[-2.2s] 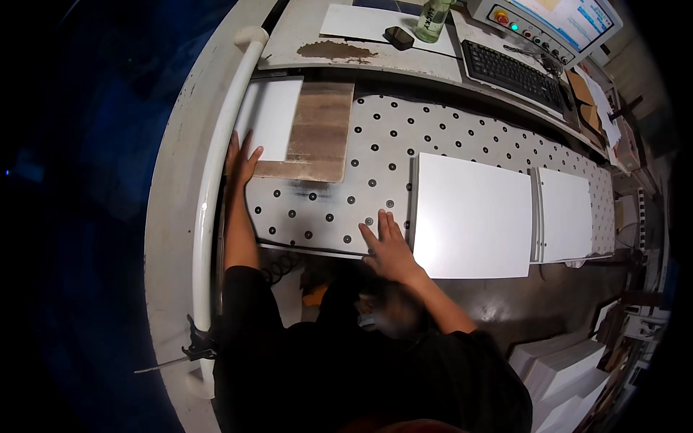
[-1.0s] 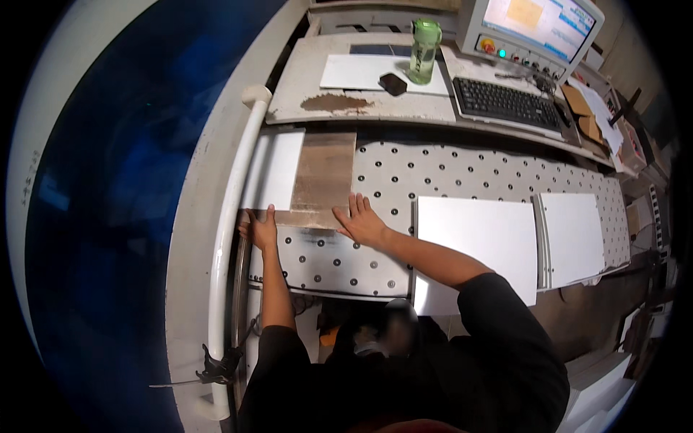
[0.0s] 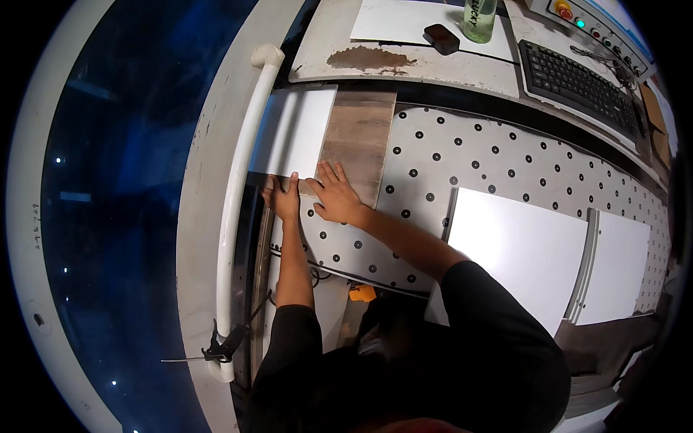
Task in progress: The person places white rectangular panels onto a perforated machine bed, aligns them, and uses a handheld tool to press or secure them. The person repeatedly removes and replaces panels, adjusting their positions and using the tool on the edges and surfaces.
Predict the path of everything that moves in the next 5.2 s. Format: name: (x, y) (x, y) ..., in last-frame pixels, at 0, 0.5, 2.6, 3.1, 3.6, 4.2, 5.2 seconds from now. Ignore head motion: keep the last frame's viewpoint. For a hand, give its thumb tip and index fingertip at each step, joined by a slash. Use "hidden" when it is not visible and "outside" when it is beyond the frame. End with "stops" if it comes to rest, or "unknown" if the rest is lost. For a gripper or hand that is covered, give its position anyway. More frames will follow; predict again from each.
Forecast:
white rectangular panel: (292, 132) (296, 130) (277, 159) stops
black air blow gun: (220, 349) (220, 349) (220, 349) (220, 349) (220, 349) (220, 349) (368, 317)
brown wooden board: (355, 147) (355, 143) (331, 170) stops

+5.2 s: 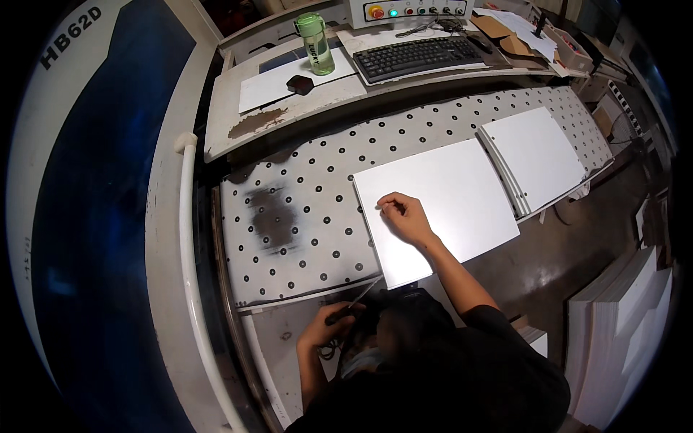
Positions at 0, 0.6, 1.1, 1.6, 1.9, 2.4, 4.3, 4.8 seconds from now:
white rectangular panel: (213, 209) (213, 209) (213, 209) (213, 209) (213, 209) (213, 209) (287, 231) (289, 231)
black air blow gun: (341, 314) (321, 299) (314, 302) (318, 309) (317, 308) (307, 285) (373, 280) (345, 252)
left hand: (355, 321)/(362, 307) (339, 303)/(346, 291) (334, 301)/(339, 293) (333, 309)/(336, 297) (335, 309)/(339, 297) (334, 281)/(327, 260) (312, 222)/(298, 207) (336, 263)/(336, 256)
right hand: (387, 206)/(381, 208) (384, 206)/(398, 219) (382, 205)/(396, 217) (384, 198)/(391, 214) (383, 198)/(384, 205) (362, 280)/(348, 246) (378, 283)/(390, 291) (349, 269)/(352, 241)

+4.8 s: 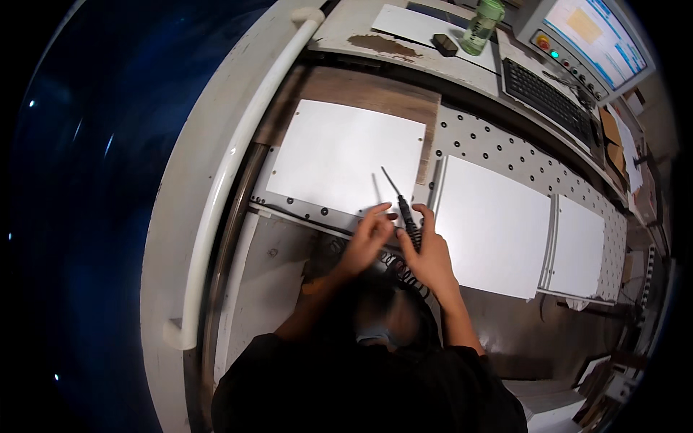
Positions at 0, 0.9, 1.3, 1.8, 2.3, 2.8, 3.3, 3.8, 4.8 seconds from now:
white rectangular panel: (346, 155) (346, 155) (346, 155) (346, 155) (346, 155) (346, 155) (346, 155) (356, 157) (526, 236)
black air blow gun: (407, 216) (319, 223) (332, 250) (329, 260) (283, 153) (169, 280) (193, 289) stops
left hand: (387, 220)/(387, 212) (328, 230)/(324, 237) (340, 262)/(338, 255) (339, 271)/(336, 271) (298, 153)/(292, 168) (188, 255)/(169, 254) (279, 270)/(256, 254) (288, 161)/(271, 153) (485, 248)/(479, 212)
right hand: (400, 234)/(415, 210) (462, 193)/(458, 188) (460, 195)/(455, 192) (460, 194)/(454, 192) (460, 194)/(454, 191) (458, 196)/(453, 193) (425, 210)/(426, 197) (393, 198)/(401, 188) (569, 272)/(568, 273)

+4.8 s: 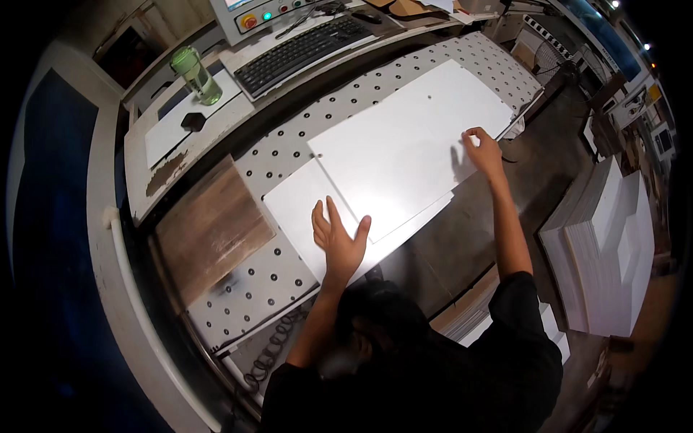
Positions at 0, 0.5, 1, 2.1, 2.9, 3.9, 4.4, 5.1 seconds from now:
white rectangular panel: (392, 162) (439, 120) (450, 108) stops
white rectangular panel: (303, 211) (303, 211) (303, 211) (302, 228) (193, 274) (166, 254) (165, 258) (164, 261)
brown wooden board: (212, 229) (212, 229) (212, 229) (191, 246) (212, 231) (212, 231) (212, 231) (204, 235)
left hand: (362, 220)/(328, 203) (300, 257)/(279, 243) (235, 282)/(210, 287) (209, 286)/(189, 289) (228, 289)/(205, 282) (203, 273)/(180, 265) (193, 281)/(172, 274) (193, 278)/(175, 300)
right hand: (462, 136)/(464, 137) (411, 164)/(415, 143) (436, 143)/(436, 126) (384, 200)/(389, 179) (271, 300)/(256, 282) (304, 308)/(277, 289) (305, 309)/(276, 289) (245, 263)/(228, 240)

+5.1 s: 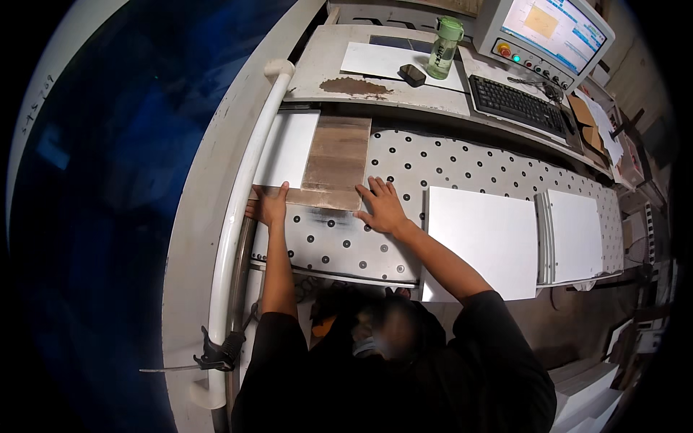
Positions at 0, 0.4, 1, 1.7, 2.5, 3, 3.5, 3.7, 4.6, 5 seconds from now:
black air blow gun: (219, 354) (219, 354) (219, 354) (219, 354) (219, 354) (219, 354) (219, 354) (219, 354) (213, 352) (221, 322)
brown wooden board: (336, 162) (338, 165) (336, 165) (342, 162) (337, 162) (319, 170) stops
left hand: (288, 185)/(250, 185) (289, 188)/(253, 189) (281, 192)/(246, 193) (285, 190)/(250, 191) (291, 183)/(256, 185) (305, 214)/(282, 200) (258, 277)/(288, 237) (258, 274)/(288, 232) outside/(172, 429) (220, 382)/(170, 377)
right hand: (356, 215)/(359, 185) (356, 215)/(357, 192) (300, 211)/(297, 183) (299, 209)/(297, 184) (309, 227)/(302, 209) (329, 269)/(324, 248) (330, 269)/(326, 245) (331, 272)/(325, 245) (226, 349)/(197, 336) (226, 319)/(206, 307)

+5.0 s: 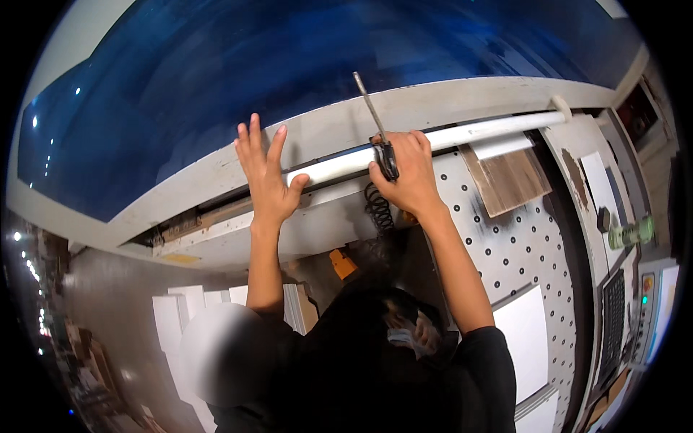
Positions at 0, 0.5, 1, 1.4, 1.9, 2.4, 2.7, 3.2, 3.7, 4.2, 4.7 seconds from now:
black air blow gun: (386, 158) (386, 159) (395, 161) (392, 261) (391, 266) (434, 258) (446, 258) (420, 264) (422, 270) (438, 279) (456, 288)
left hand: (316, 180)/(285, 126) (337, 200)/(290, 162) (250, 234)/(263, 147) (220, 192)/(243, 119) (234, 206)/(253, 119) (365, 164)/(337, 104) (390, 165)/(375, 116) (394, 164)/(377, 119) (298, 160)/(341, 108) (333, 140)/(399, 97) (394, 132)/(463, 110)
right hand: (377, 163)/(379, 139) (378, 164)/(381, 139) (388, 169)/(390, 149) (379, 267)/(382, 253) (374, 270)/(381, 257) (411, 252)/(414, 246) (431, 252)/(429, 246) (403, 259)/(403, 253) (404, 266)/(404, 260) (418, 272)/(420, 270) (438, 278)/(435, 279)

